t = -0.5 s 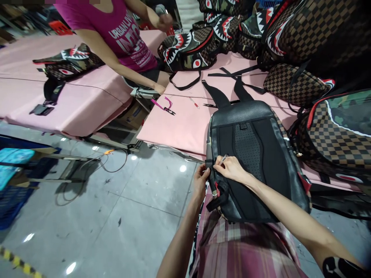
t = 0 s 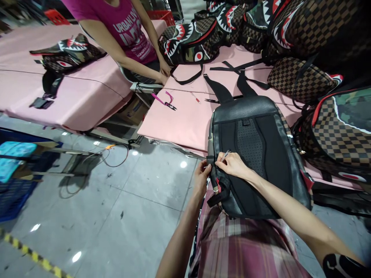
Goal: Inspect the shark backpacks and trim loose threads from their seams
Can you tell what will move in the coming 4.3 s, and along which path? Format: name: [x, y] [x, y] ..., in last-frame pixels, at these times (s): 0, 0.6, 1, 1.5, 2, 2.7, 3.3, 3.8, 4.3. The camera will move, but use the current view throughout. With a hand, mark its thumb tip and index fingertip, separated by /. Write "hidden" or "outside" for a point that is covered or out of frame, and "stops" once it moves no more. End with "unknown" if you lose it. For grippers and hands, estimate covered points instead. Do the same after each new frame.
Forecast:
shark backpack with black padded back: [257, 157] [258, 156] [258, 156] [258, 156] [258, 156] [256, 156] [258, 157] [248, 157] [245, 140]
slim pen-like tool: [225, 156] [225, 157] [225, 157] [226, 157] [227, 155] [227, 152] [229, 150] [203, 96] [201, 101]
right hand: [217, 163]/[218, 165] [216, 165]/[218, 166] [217, 166]/[218, 168] [217, 162]/[218, 164] [217, 158]/[219, 161] [217, 157]/[219, 161] [217, 155]/[220, 160] [197, 102]/[204, 107] [210, 85]/[211, 86]

